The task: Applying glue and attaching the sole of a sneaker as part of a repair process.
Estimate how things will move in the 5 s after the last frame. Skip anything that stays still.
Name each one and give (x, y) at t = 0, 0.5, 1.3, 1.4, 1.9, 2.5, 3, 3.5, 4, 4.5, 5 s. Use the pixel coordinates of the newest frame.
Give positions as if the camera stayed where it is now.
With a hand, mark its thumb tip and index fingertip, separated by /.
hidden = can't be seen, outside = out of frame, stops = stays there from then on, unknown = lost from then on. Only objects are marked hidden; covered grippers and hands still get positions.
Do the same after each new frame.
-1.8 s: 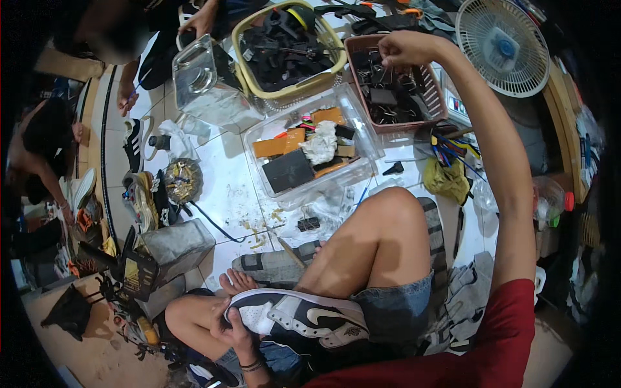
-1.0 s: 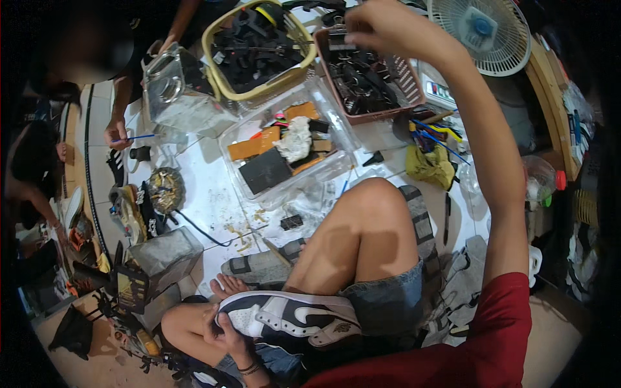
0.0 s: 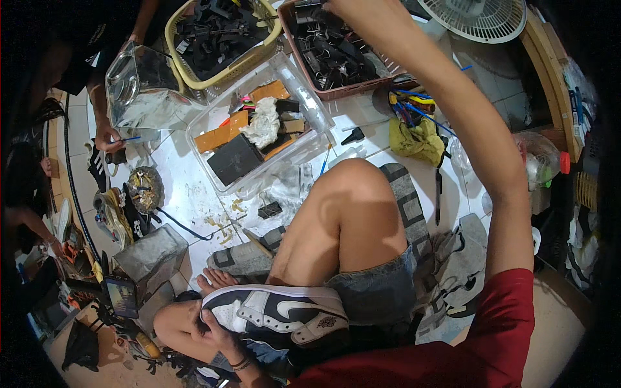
black and white high-top sneaker: (275, 315) (268, 311) (278, 310) (278, 309) (280, 310) (279, 307) (272, 309) (265, 338) (257, 342) (244, 340) (237, 338)
black binder clip: hidden hidden hidden hidden hidden (352, 83) (327, 179) (369, 219) (358, 205) (226, 331) (220, 330)
left hand: (206, 310)/(201, 299) (208, 312)/(204, 301) (212, 309)/(210, 302) (213, 308)/(211, 301) (210, 309)/(207, 301) (212, 307)/(209, 298) (216, 306)/(210, 298) (227, 328)/(217, 321) (228, 329)/(216, 325) stops
right hand: (343, 6)/outside outside (334, 103)/(336, 100) (348, 69)/(352, 69) (355, 60)/(358, 48) (366, 63)/(338, 58) (346, 187)/(317, 105) (380, 225)/(353, 208) (363, 217)/(348, 181) (241, 342)/(218, 325) (230, 340)/(218, 330)

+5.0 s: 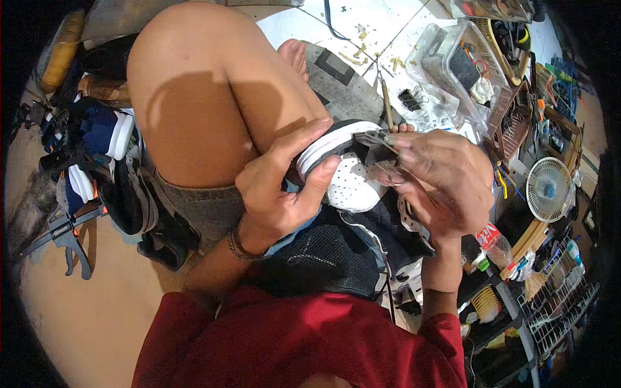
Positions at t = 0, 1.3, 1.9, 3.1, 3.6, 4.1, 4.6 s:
black and white high-top sneaker: (354, 179) (363, 184) (376, 201) (381, 214) (374, 210) (367, 215) (361, 208)
black binder clip: (375, 149) (390, 151) (393, 164) (401, 191) (360, 193) (306, 221) (291, 171)
left hand: (331, 157)/(315, 123) (350, 199)/(333, 137) (355, 194)/(337, 146) (375, 241)/(361, 186) (324, 224)/(300, 174) (291, 234)/(242, 188) (307, 190)/(247, 121)
right hand: (386, 181)/(408, 155) (392, 193)/(424, 149) (397, 192)/(422, 166) (403, 220)/(406, 181) (411, 274)/(466, 148) (373, 216)/(374, 167) (374, 190)/(364, 146)

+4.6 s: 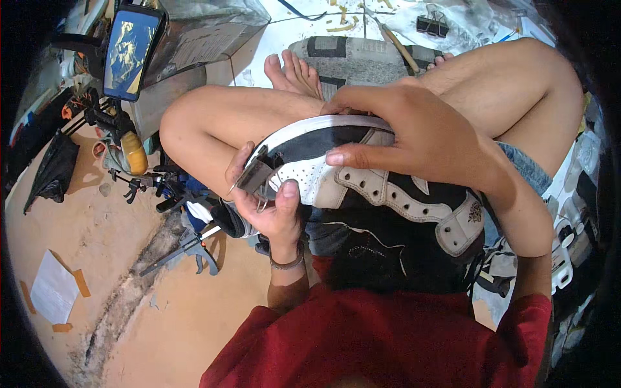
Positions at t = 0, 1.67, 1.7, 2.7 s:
black and white high-top sneaker: (369, 184) (347, 271) (345, 274) outside
black binder clip: (254, 176) (210, 270) (210, 276) outside
left hand: (291, 183)/(242, 148) (272, 228)/(211, 212) (271, 233)/(209, 217) outside/(205, 386)
right hand: (336, 165)/(341, 117) (316, 265)/(336, 212) (315, 268)/(334, 217) outside

